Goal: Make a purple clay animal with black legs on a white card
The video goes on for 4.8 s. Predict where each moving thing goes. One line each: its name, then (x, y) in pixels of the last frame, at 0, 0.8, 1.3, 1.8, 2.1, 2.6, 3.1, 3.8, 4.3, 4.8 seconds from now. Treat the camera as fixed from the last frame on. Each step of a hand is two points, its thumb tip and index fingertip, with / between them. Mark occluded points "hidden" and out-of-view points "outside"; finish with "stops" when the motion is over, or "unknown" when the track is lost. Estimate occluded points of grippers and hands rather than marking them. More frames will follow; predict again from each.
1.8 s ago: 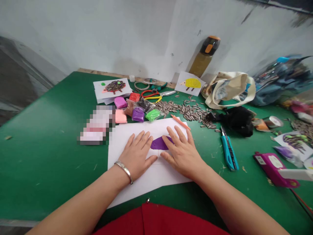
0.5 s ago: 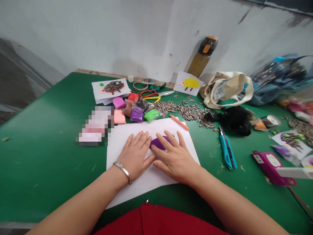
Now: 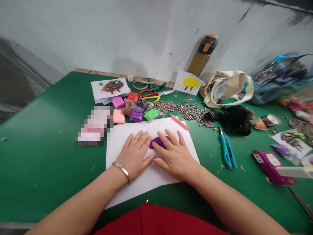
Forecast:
right hand: (155, 160)/(152, 144) (159, 153)/(159, 137) (161, 152)/(162, 137) (164, 150)/(164, 137) (166, 150)/(165, 137) (166, 152)/(165, 139) (165, 158)/(163, 147) (165, 156)/(163, 148) (157, 158)/(155, 144) (158, 155)/(157, 141)

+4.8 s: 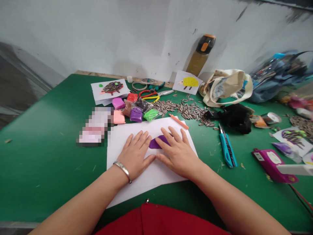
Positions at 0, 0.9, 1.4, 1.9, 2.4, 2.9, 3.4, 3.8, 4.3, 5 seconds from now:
right hand: (158, 155)/(157, 140) (169, 149)/(167, 138) (173, 153)/(170, 145) (175, 154)/(171, 143) (174, 154)/(170, 146) (174, 152)/(170, 145) (165, 147)/(164, 139) (163, 146)/(163, 139) (164, 138)/(160, 131) (149, 105)/(149, 104)

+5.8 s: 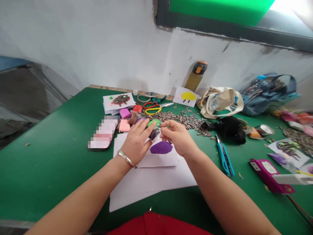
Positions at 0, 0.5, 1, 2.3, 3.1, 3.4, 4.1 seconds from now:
small plastic bag of black clay: (154, 134) (156, 136) (154, 138) (154, 138) (154, 144) stops
left hand: (154, 139)/(156, 124) (156, 139)/(159, 132) (155, 143)/(157, 132) (150, 140)/(151, 149) (158, 149)/(160, 132) (158, 150)/(161, 138) (156, 148)/(160, 138)
right hand: (160, 129)/(162, 128) (160, 136)/(159, 130) (158, 142)/(157, 129) (161, 143)/(152, 141) (161, 142)/(156, 141) (160, 148)/(162, 153) (158, 147)/(157, 150)

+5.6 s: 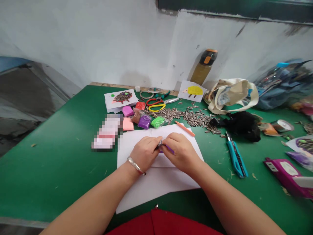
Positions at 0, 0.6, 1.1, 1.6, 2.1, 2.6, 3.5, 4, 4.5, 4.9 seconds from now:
left hand: (160, 145)/(164, 139) (160, 144)/(164, 138) (159, 144)/(163, 136) (158, 143)/(161, 132) (158, 142)/(163, 134) (164, 146)/(166, 135) (161, 145)/(167, 139) (162, 145)/(167, 141) (162, 144)/(168, 147) (161, 141)/(164, 144)
right hand: (164, 145)/(163, 149) (164, 145)/(165, 149) (165, 145)/(163, 148) (165, 145)/(163, 146) (168, 142)/(168, 144) (166, 139)/(164, 141) (167, 145)/(159, 141) (169, 144)/(161, 143) (167, 145)/(162, 147) (169, 141)/(169, 142)

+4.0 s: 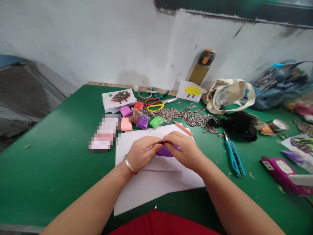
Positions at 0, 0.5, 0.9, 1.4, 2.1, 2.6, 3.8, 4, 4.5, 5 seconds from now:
small plastic bag of black clay: (153, 147) (154, 148) (157, 148) (158, 149) (153, 160) (150, 163) (144, 133) (144, 128) (141, 128) (138, 127)
left hand: (161, 145)/(166, 142) (161, 145)/(166, 147) (160, 142)/(163, 144) (162, 142)/(164, 137) (163, 142)/(165, 143) (164, 145)/(163, 151) (152, 117)/(150, 123) (148, 115)/(148, 116) (144, 112)/(140, 117) (139, 112)/(136, 116)
right hand: (167, 144)/(160, 144) (166, 146)/(161, 147) (168, 142)/(168, 142) (165, 143)/(162, 140) (167, 144)/(161, 138) (168, 146)/(165, 148) (173, 132)/(168, 128) (171, 133)/(169, 132) (170, 131)/(169, 136) (167, 133)/(166, 136)

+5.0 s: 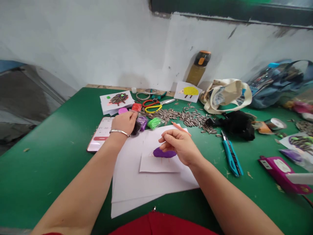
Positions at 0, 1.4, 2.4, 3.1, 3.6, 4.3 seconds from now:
small plastic bag of black clay: (136, 129) (146, 141) (148, 136) (136, 127) stops
left hand: (136, 113)/(134, 118) (148, 128)/(147, 132) (149, 127)/(149, 136) (135, 118)/(134, 115) (169, 132)/(173, 138) (165, 135)/(163, 139)
right hand: (164, 134)/(162, 137) (156, 138)/(151, 134) (155, 135)/(152, 136) (164, 130)/(164, 132) (167, 137)/(164, 137) (163, 137)/(159, 135)

